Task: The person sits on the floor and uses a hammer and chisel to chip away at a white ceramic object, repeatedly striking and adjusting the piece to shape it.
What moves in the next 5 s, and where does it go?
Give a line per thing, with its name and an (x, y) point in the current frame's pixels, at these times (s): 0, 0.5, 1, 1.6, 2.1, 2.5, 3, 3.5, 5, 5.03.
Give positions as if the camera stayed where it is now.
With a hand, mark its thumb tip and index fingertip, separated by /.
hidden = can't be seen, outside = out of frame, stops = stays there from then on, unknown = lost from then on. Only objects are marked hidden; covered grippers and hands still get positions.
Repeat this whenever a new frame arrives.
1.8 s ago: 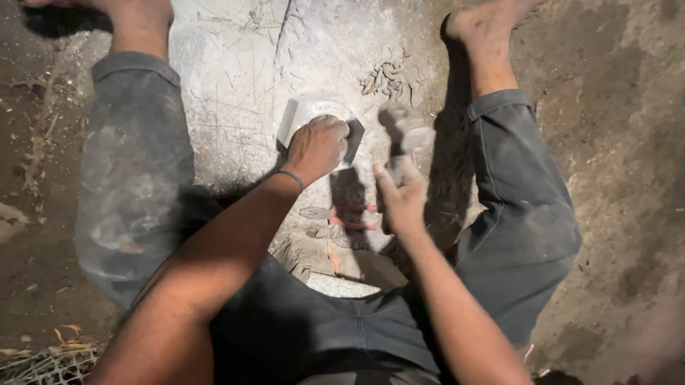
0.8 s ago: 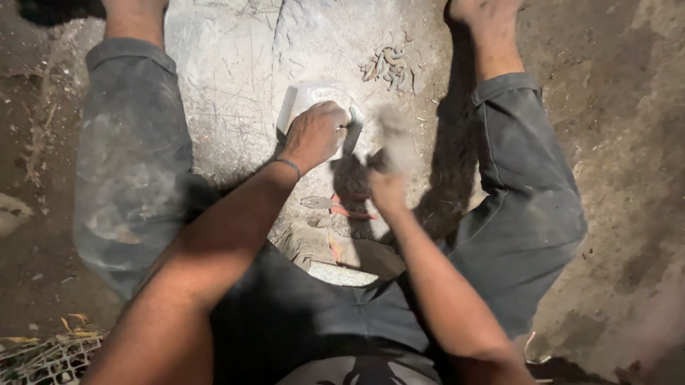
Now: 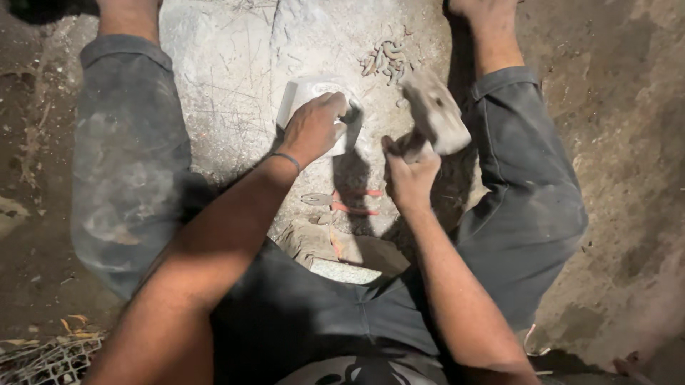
short steel hammer: (426, 130) (414, 135) (399, 122) (364, 103) (368, 108) (364, 127) (370, 182) (371, 144) (375, 112) (373, 114)
small curved metal piece: (346, 110) (351, 109) (327, 120) (310, 109) (311, 107) (319, 117) (344, 122) (329, 122) (321, 111) (321, 110)
left hand: (343, 125)/(339, 112) (353, 126)/(342, 115) (324, 131)/(321, 128) (306, 121)/(306, 125) (312, 125)/(309, 125) (313, 125)/(312, 118) (332, 125)/(327, 131) (326, 124)/(322, 122) (319, 124)/(317, 123) (319, 124)/(318, 123)
right hand: (385, 153)/(390, 163) (381, 165)/(388, 176) (365, 150)/(372, 166) (342, 143)/(351, 164) (344, 145)/(352, 160) (348, 156)/(350, 166) (352, 127)/(354, 122) (362, 158)/(378, 165) (361, 131)/(358, 142) (358, 131)/(357, 142)

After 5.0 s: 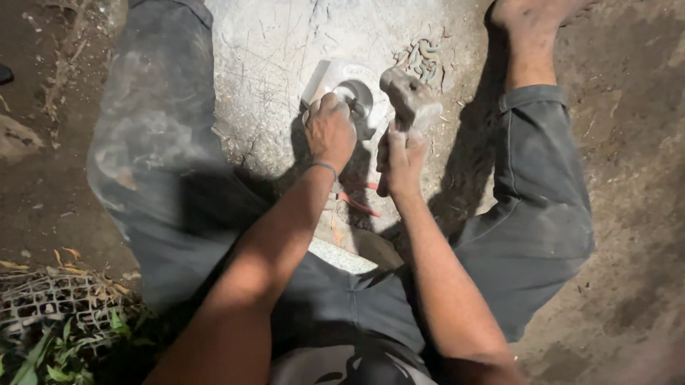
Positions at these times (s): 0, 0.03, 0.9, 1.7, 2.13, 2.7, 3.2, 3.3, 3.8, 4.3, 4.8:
short steel hammer: (406, 113) (404, 115) (440, 135) (420, 137) (412, 145) (421, 132) (405, 137) (405, 139) (398, 135) (405, 148) (368, 190)
small curved metal piece: (352, 104) (352, 103) (355, 105) (380, 110) (383, 113) (404, 125) (386, 118) (386, 118) (376, 121) (386, 115) (389, 117)
left hand: (347, 116)/(346, 115) (347, 116)/(346, 115) (358, 109)/(360, 108) (377, 110)/(374, 107) (379, 110)/(378, 104) (403, 122)/(413, 109) (371, 123)/(373, 122) (370, 123)/(374, 121) (372, 123)/(373, 121) (381, 123)/(382, 119) (347, 92)/(343, 73)
right hand: (388, 129)/(383, 141) (385, 129)/(381, 141) (429, 141)/(418, 164) (406, 146)/(403, 156) (405, 152)/(417, 153) (408, 131)/(413, 124) (395, 152)/(417, 144) (397, 152)/(413, 147) (387, 146)/(389, 150) (407, 145)/(419, 146) (395, 134)/(398, 122)

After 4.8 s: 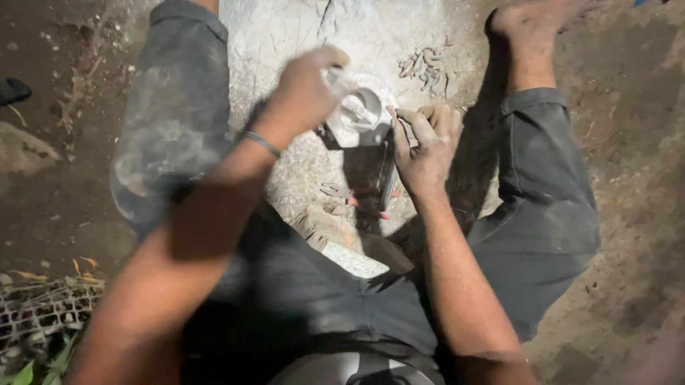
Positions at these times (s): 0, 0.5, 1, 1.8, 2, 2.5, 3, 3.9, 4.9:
small curved metal piece: (392, 113) (369, 121) (359, 124) (359, 121) (359, 120) (358, 119) hidden hidden hidden
left hand: (350, 90)/(345, 72) (337, 33)/(326, 23) (341, 40)/(331, 29) (342, 51)/(332, 40) (342, 53)/(332, 42) (347, 59)/(336, 48) (348, 63)/(337, 56) (381, 112)/(383, 111) (359, 74)/(353, 65)
right hand: (398, 129)/(400, 117) (372, 137)/(368, 120) (374, 143)/(371, 127) (365, 153)/(366, 137) (366, 156)/(373, 145) (364, 152)/(368, 137) (361, 147)/(368, 146) (375, 153)/(384, 138) (377, 123)/(380, 118)

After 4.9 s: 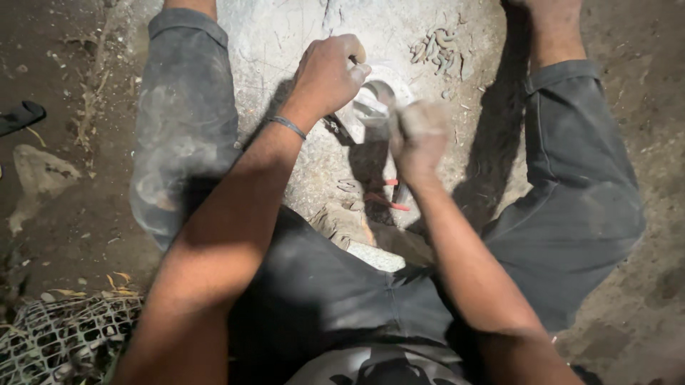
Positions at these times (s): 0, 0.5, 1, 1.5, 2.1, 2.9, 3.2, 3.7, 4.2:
red-handled pliers: (371, 191) (371, 191) (371, 191) (371, 191) (371, 191) (364, 193) (359, 193) (408, 153) (428, 131)
small curved metal piece: hidden (364, 119) hidden hidden (389, 101) (376, 74) (380, 81) (383, 82) (397, 88)
left hand: (365, 71)/(359, 63) (363, 63)/(354, 57) (361, 64)/(355, 60) (362, 62)/(354, 58) (373, 93)/(368, 83) (385, 70)/(390, 64) (388, 72)/(388, 72) (384, 88)/(392, 77) (390, 97)/(399, 86)
right hand: (388, 119)/(390, 114) (374, 130)/(374, 119) (379, 132)/(383, 127) (382, 137)/(384, 125) (385, 119)/(387, 104) (369, 196)/(371, 185) (364, 202)/(374, 184) (395, 179)/(396, 193) (427, 166)/(438, 141)

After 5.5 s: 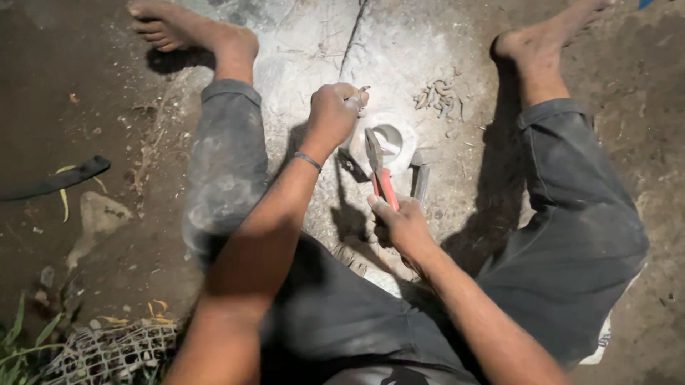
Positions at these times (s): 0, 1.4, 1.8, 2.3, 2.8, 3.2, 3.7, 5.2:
short steel hammer: (423, 172) (423, 172) (423, 172) (423, 172) (423, 172) (423, 172) (429, 184) (451, 168)
red-handled pliers: (380, 174) (390, 232) stops
small curved metal piece: (363, 91) hidden (558, 247) hidden hidden hidden hidden hidden
small curved metal piece: hidden hidden hidden hidden (446, 128) (403, 128) (394, 128) (409, 155)
left hand: (366, 96)/(362, 101) (370, 132)/(367, 123) (367, 125)/(365, 115) (377, 132)/(373, 117) (408, 137)/(412, 118) (399, 135)/(400, 130) (385, 133)/(387, 129) (404, 157)/(398, 153)

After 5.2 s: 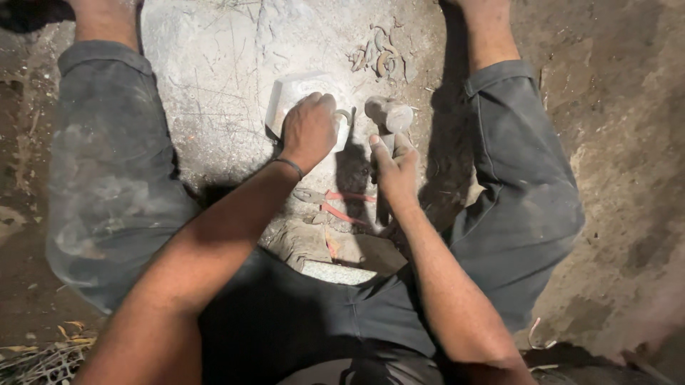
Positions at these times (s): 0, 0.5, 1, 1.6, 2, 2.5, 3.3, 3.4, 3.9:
short steel hammer: (389, 130) (391, 119) (372, 130) (373, 130) (399, 118) (427, 99) (408, 106) (400, 109) (361, 123)
small curved metal piece: (344, 114) (342, 116) (341, 117) (342, 116) (342, 101) (342, 93) (338, 98) (339, 99) hidden
right hand: (377, 142)/(378, 151) (377, 129)/(379, 136) (364, 132)/(369, 139) (364, 133)/(362, 137) (382, 123)/(382, 124) (387, 117)/(396, 117) (386, 112)/(381, 132) (377, 113)/(376, 130) (357, 129)/(362, 126)

